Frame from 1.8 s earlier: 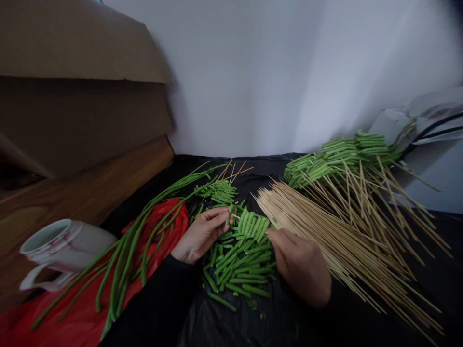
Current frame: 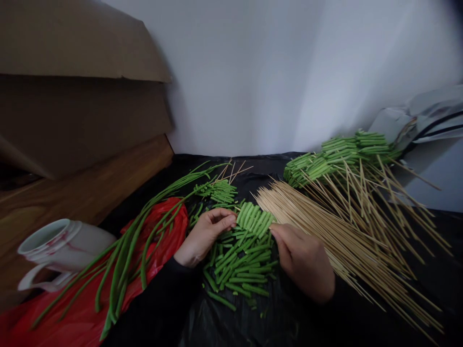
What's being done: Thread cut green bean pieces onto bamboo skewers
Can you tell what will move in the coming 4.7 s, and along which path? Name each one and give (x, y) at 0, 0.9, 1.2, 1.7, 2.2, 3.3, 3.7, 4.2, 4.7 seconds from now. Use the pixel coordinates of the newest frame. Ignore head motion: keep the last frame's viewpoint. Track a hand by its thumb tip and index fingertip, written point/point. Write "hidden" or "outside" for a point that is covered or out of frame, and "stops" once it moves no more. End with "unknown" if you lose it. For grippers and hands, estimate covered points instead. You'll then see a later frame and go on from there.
cut green bean piece: (242, 213) (245, 209) (241, 215) (241, 217) (241, 220) (241, 220) (243, 216) (241, 224) (240, 221)
cut green bean piece: hidden (237, 220) (230, 212) (231, 213) (234, 214) (236, 219) (239, 214) (237, 223) (235, 221)
right hand: (280, 236)/(268, 234) (283, 232)/(270, 230) (279, 237)/(267, 234) (277, 239)/(266, 237) (276, 240)/(266, 240) (275, 241)/(264, 240) (277, 236)/(267, 236) (278, 235)/(268, 232) (278, 228)/(271, 221)

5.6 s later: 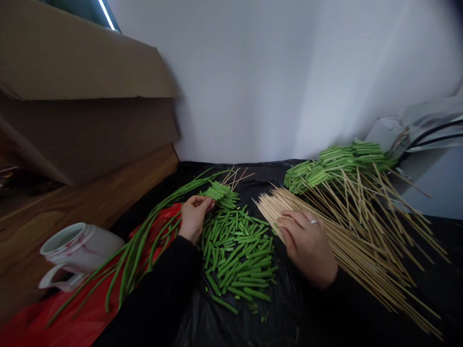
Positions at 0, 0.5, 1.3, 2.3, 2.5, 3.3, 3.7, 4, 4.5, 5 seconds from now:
bamboo skewer: hidden hidden (290, 230) (273, 222) (273, 221) (272, 227) (270, 228) (271, 231) (270, 233) (269, 234)
left hand: (215, 197)/(208, 200) (222, 201)/(215, 200) (235, 213)/(233, 216) (249, 234)/(252, 234) (247, 221)/(247, 218) (241, 216)/(245, 214) (242, 218)/(245, 215) (244, 218)/(246, 218) (245, 220)/(247, 220) (246, 221)/(247, 223)
right hand: (283, 227)/(278, 225) (291, 221)/(288, 223) (291, 228)/(294, 235) (284, 231)/(275, 228) (286, 233)/(275, 218) (283, 236)/(273, 227) (283, 238)/(271, 228) (283, 240)/(272, 232) (281, 242)/(270, 234) (280, 243)/(269, 239)

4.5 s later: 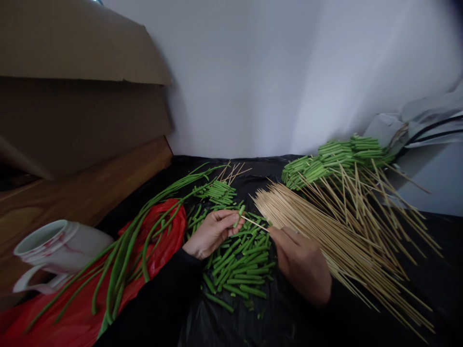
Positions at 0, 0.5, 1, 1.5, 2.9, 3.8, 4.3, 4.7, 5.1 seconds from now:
bamboo skewer: (267, 229) (266, 231) (259, 235) (270, 224) (267, 226) (266, 229) (265, 232) (261, 235) (268, 227)
cut green bean piece: (240, 214) (242, 215) (257, 231) (269, 222) (263, 227) (264, 228) (263, 231) (258, 233) (257, 221)
cut green bean piece: hidden hidden hidden hidden (235, 212) (238, 214) (240, 216) (255, 232) (253, 220)
left hand: (240, 217)/(243, 216) (242, 218)/(243, 219) (257, 236)/(259, 240) (260, 253)/(254, 250) (236, 213)/(237, 210) (240, 217)/(238, 217) (242, 219)/(239, 221) (254, 234)/(251, 231) (246, 222)/(247, 219)
right hand: (278, 239)/(267, 231) (277, 240)/(266, 236) (267, 244)/(259, 245) (281, 232)/(271, 228) (277, 236)/(267, 227) (278, 239)/(265, 231) (277, 242)/(263, 238) (269, 242)/(261, 245) (276, 234)/(268, 236)

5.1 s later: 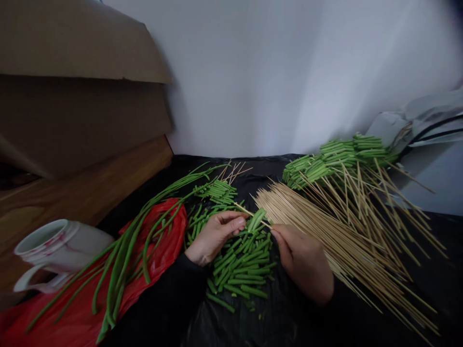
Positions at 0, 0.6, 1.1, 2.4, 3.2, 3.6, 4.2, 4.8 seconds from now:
bamboo skewer: (269, 227) (271, 225) (272, 224) (268, 229) (267, 230) (267, 231) (266, 235) (263, 236)
cut green bean piece: (258, 221) (260, 218) (262, 217) (258, 226) (257, 227) (258, 227) (257, 230) (254, 230)
cut green bean piece: hidden hidden hidden (230, 213) (234, 211) (235, 212) (237, 214) (246, 227)
left hand: (247, 222)/(248, 219) (251, 243)/(249, 244) (251, 230)/(250, 231) (232, 209)/(231, 206) (234, 210)/(234, 212) (236, 211)/(236, 214) (237, 212)/(237, 216) (249, 222)/(245, 227)
right hand: (277, 234)/(269, 236) (279, 231)/(272, 234) (280, 231)/(270, 228) (279, 238)/(268, 235) (278, 239)/(266, 237) (279, 242)/(266, 239) (276, 243)/(266, 247) (275, 244)/(263, 244)

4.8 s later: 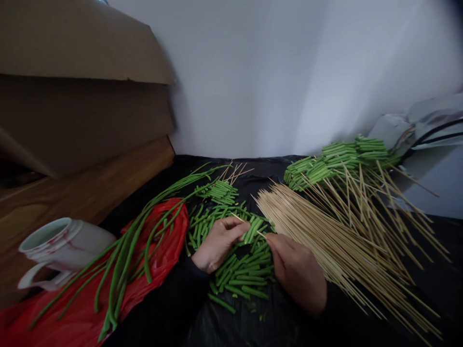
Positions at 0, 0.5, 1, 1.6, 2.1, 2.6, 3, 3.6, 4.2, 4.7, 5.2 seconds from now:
bamboo skewer: (264, 237) (264, 236) (261, 238) (262, 238) (264, 236) (263, 237) (274, 226) (273, 227) (269, 232) stops
cut green bean piece: (255, 230) (248, 226) (258, 232) (258, 236) (261, 235) (260, 235) (274, 222) (273, 225) (267, 232) stops
cut green bean piece: (252, 228) (244, 223) (241, 225) (250, 230) (257, 233) (257, 233) (269, 221) (268, 224) (263, 230) stops
cut green bean piece: (247, 227) (241, 221) (237, 224) (241, 222) (245, 220) (252, 232) (263, 219) (262, 221) (257, 227) stops
cut green bean piece: hidden hidden hidden hidden hidden hidden hidden (239, 217) (226, 209) stops
left hand: (250, 223)/(247, 227) (253, 229)/(249, 229) (262, 244)/(257, 240) (255, 230)/(253, 234) (246, 219)/(249, 221) (256, 227)/(257, 229) (248, 232)/(248, 233) (241, 218)/(239, 217) (227, 207)/(227, 204) (228, 207)/(227, 206) (228, 207)/(229, 208)
right hand: (276, 245)/(264, 245) (273, 245)/(262, 242) (269, 247)/(261, 251) (272, 245)/(262, 249) (275, 244)/(264, 246) (272, 243)/(264, 249) (284, 230)/(276, 234) (282, 234)/(274, 235) (279, 240)/(271, 246) (280, 241)/(269, 241) (279, 242)/(268, 244)

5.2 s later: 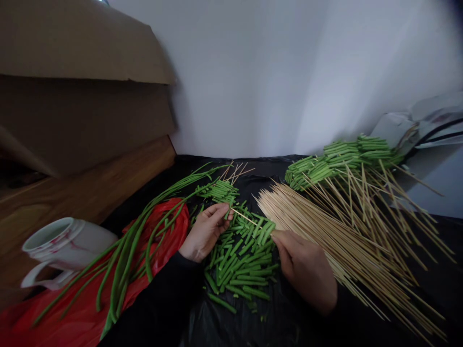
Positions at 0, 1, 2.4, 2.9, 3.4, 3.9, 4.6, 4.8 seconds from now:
cut green bean piece: (229, 211) (233, 213) (259, 220) (256, 224) (253, 228) stops
left hand: (229, 207)/(230, 208) (238, 215)/(236, 218) (237, 231)/(238, 228) (228, 207)/(229, 206) (229, 208)/(231, 206) (231, 209)/(232, 208) (233, 211)/(233, 212) (234, 212)/(236, 214)
right hand: (280, 242)/(269, 244) (276, 245)/(268, 251) (282, 232)/(276, 240) (279, 237)/(275, 247) (278, 241)/(268, 244) stops

